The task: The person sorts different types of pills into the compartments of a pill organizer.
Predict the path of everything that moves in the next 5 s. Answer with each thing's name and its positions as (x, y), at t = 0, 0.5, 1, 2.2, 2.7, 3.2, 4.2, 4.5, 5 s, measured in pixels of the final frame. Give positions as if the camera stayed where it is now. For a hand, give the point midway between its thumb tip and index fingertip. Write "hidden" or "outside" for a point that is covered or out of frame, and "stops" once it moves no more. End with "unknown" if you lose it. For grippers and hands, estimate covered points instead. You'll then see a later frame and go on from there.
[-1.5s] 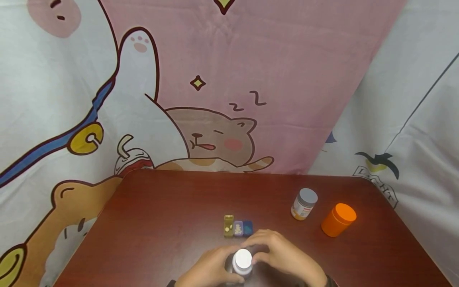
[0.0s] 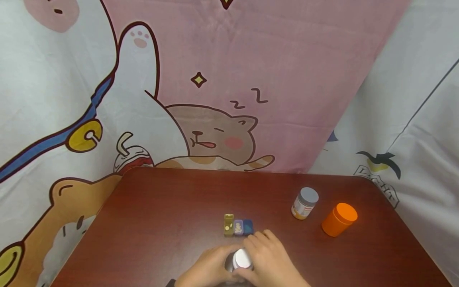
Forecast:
dark pill bottle with white cap: (242, 261) (243, 262) (242, 262) (241, 262) (243, 262) (243, 263) (244, 263) (249, 260) (271, 218)
right hand: (236, 266) (245, 257) (241, 259) (234, 266) (239, 266) (240, 266) (238, 267) (246, 259) (270, 214)

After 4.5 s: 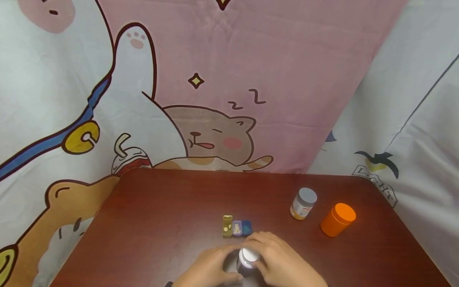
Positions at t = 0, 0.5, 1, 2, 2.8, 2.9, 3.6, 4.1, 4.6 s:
dark pill bottle with white cap: (247, 261) (270, 219) (270, 201) stops
yellow, purple and blue pill organizer: (237, 228) (237, 228) (237, 228) (237, 228) (237, 228) (232, 229) stops
left hand: (245, 268) (242, 270) (242, 271) (235, 262) (215, 235) (218, 234) (223, 232) stops
right hand: (244, 260) (269, 215) (271, 197) (259, 199) (226, 217) (225, 218) (223, 224) (223, 229) (228, 239)

